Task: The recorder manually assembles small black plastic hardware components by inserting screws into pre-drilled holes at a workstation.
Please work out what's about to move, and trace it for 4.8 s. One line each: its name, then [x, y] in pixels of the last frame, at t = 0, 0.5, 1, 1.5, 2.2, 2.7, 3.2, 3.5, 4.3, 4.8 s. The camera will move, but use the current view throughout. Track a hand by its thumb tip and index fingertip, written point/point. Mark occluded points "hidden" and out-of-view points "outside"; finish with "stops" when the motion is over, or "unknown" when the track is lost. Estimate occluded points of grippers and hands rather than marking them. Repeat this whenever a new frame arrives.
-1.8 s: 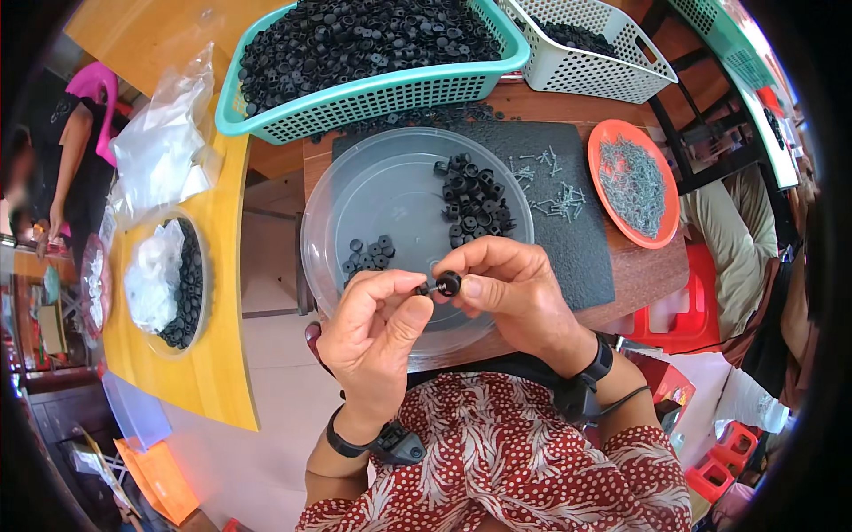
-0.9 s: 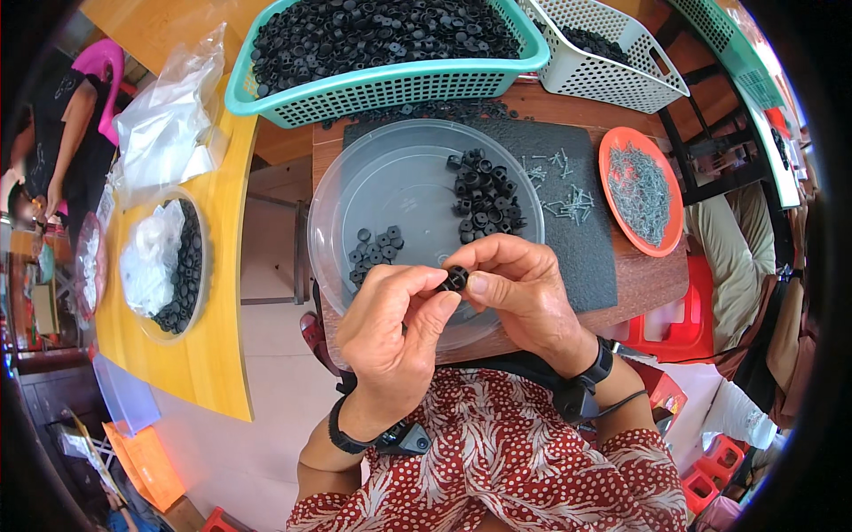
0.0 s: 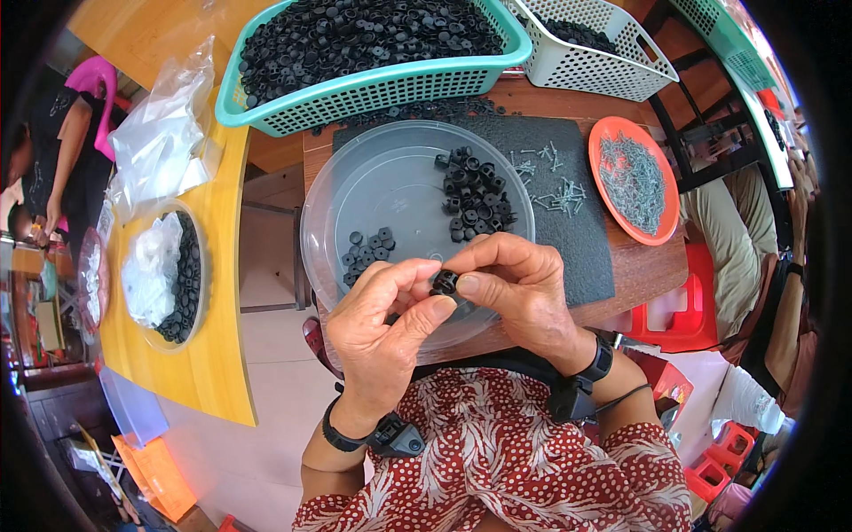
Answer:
small black plastic wheel: hidden hidden hidden hidden hidden hidden [499, 286] [488, 286] [459, 286] [451, 288]
left hand: [448, 299]/[430, 266] [456, 303]/[439, 267] [459, 300]/[443, 267] [460, 297]/[443, 276] [469, 305]/[435, 285] [461, 294]/[434, 277] [461, 294]/[459, 275] [473, 305]/[486, 287] [460, 292]/[453, 276] [439, 282]/[451, 275]
right hand: [460, 283]/[453, 268] [460, 290]/[457, 273] [463, 287]/[459, 273] [465, 283]/[462, 272] [463, 289]/[462, 282] [457, 294]/[449, 275] [614, 67]/[609, 68] [601, 26]/[600, 26] [481, 298]/[485, 280] [473, 288]/[471, 278]

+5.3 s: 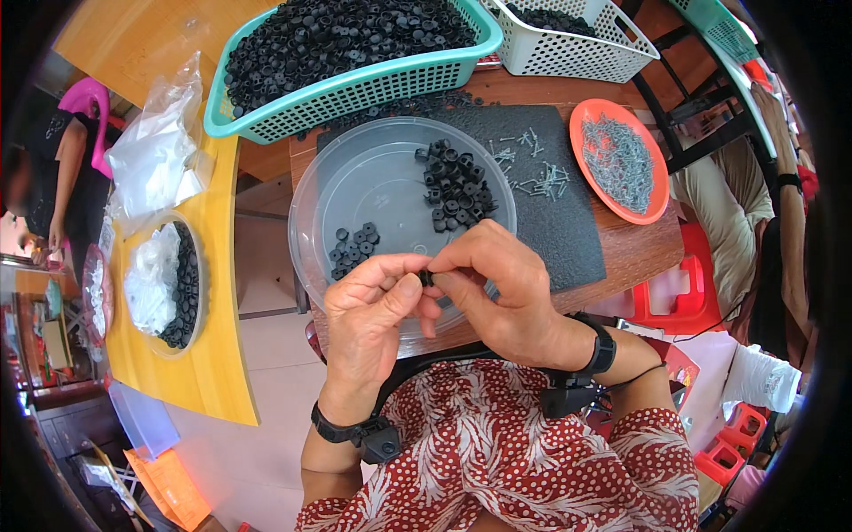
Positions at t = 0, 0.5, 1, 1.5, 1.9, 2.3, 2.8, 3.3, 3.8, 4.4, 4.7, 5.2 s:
small black plastic wheel: [425, 278] [411, 282] [422, 282] [422, 274] [414, 284] [396, 279] [398, 281] [400, 283] [399, 282] [404, 275] [407, 274] [411, 274]
small metal screw: hidden hidden hidden hidden hidden hidden hidden hidden hidden [432, 255] [418, 269] [423, 272]
left hand: [412, 275]/[424, 260] [387, 275]/[413, 269] [408, 278]/[415, 263] [415, 283]/[416, 261] [405, 286]/[408, 269] [383, 282]/[387, 265] unknown
right hand: [448, 276]/[446, 267] [442, 286]/[439, 276] [441, 286]/[437, 277] [433, 270]/[438, 266] [441, 265]/[449, 259] [486, 247]/[484, 238] [458, 262]/[459, 255] [459, 263]/[462, 254] [460, 261]/[457, 251] [437, 266]/[437, 247] [429, 276]/[429, 260] [430, 275]/[435, 263]

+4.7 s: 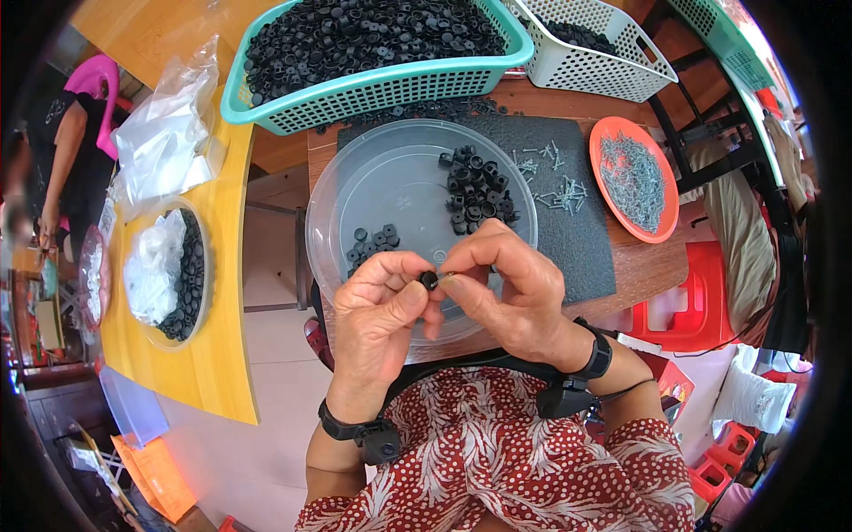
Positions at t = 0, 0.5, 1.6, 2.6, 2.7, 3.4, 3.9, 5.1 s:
small black plastic wheel: [426, 280] [430, 280] [437, 287] [422, 282] [422, 282] [421, 281] hidden [404, 273]
small metal screw: [442, 277] [447, 280] [446, 290] [435, 280] [434, 279] [433, 278] hidden [416, 271]
right hand: [453, 284]/[454, 268] [453, 283]/[461, 272] [452, 296]/[461, 283] [497, 210]/[494, 206] [497, 204]/[493, 200] [480, 219]/[479, 213] [457, 231]/[465, 218] [446, 291]/[447, 269]

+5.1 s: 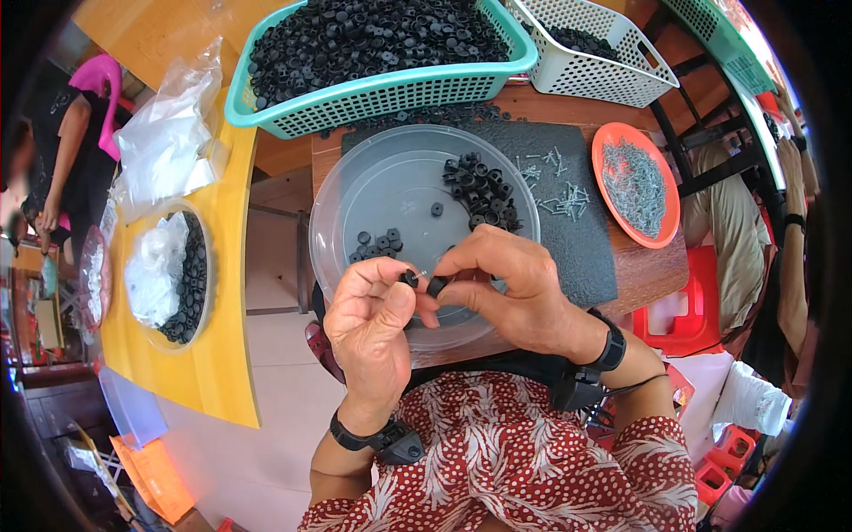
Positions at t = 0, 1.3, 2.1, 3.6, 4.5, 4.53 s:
small black plastic wheel: [409, 278] [429, 287] [435, 287] [439, 285] [413, 276] [413, 276]
small metal screw: [421, 275] [441, 283] hidden hidden hidden hidden
black plastic cap: [437, 286] [454, 274] [448, 281] [445, 278] [420, 273] [420, 273]
left hand: [403, 286]/[397, 268] [429, 296]/[415, 277] [446, 298]/[423, 279] [453, 295]/[426, 271] [426, 292]/[406, 257] [427, 293]/[406, 257]
right hand: [450, 295]/[451, 274] [467, 282]/[459, 252] [463, 287]/[454, 259] [461, 275]/[448, 258] [432, 271]/[424, 250] [433, 272]/[425, 251]

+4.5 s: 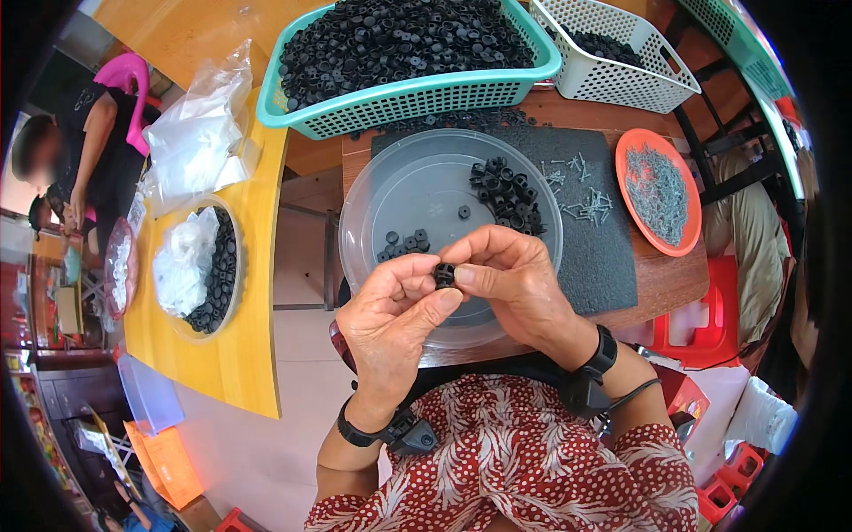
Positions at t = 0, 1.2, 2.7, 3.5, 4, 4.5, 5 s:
black plastic cap: [445, 274] [458, 285] hidden hidden hidden hidden hidden
small black plastic wheel: hidden hidden [478, 256] [465, 270] [454, 291] stops
left hand: [451, 293]/[432, 258] [470, 297]/[448, 277] [472, 276]/[474, 247] [469, 277]/[461, 271] [446, 289]/[448, 279] [437, 283]/[453, 273] [435, 278]/[452, 278]
right hand: [458, 273]/[450, 253] [470, 286]/[469, 276] [624, 81]/[630, 72] [519, 284]/[519, 277] [510, 272]/[510, 268] [485, 290]/[484, 274] [484, 299]/[486, 281]

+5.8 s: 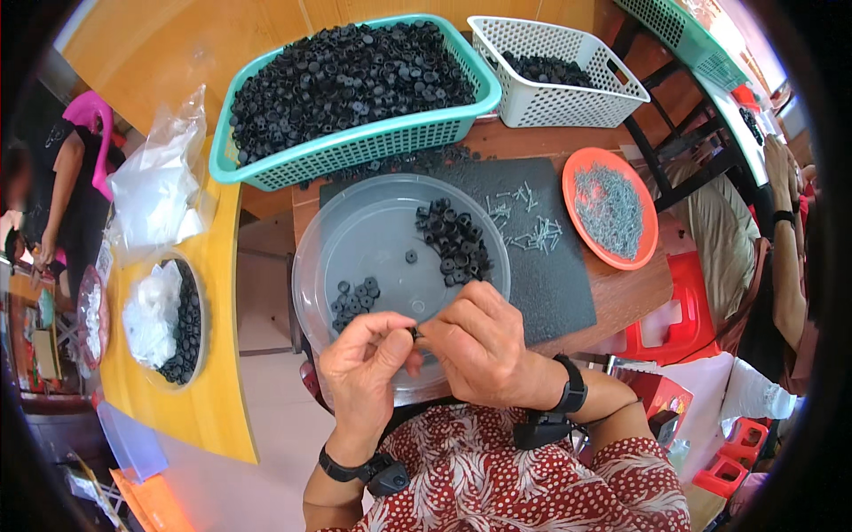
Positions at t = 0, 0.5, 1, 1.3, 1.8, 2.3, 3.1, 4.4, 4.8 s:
small black plastic wheel: [411, 332] [404, 327] [401, 324] [396, 322] [392, 312] [390, 322] [399, 324] stops
small metal screw: [419, 335] [416, 323] [414, 321] [409, 319] [402, 310] [402, 319] hidden hidden hidden
black plastic cap: hidden hidden hidden hidden [417, 308] [415, 318] [417, 319] [409, 325] [409, 323]
left hand: [404, 332]/[406, 325] [405, 331]/[401, 318] [401, 327]/[397, 317] [398, 326]/[394, 313] [389, 317]/[387, 304] [386, 330]/[384, 311] [403, 332]/[388, 316] [404, 342]/[383, 326] [404, 341]/[383, 326]
right hand: [444, 348]/[434, 329] [444, 297]/[447, 279] [445, 228]/[450, 225] [443, 260]/[443, 247] [428, 322]/[424, 301] [426, 330]/[419, 305] [428, 329]/[421, 297] [424, 326]/[413, 305] [424, 327]/[414, 303]

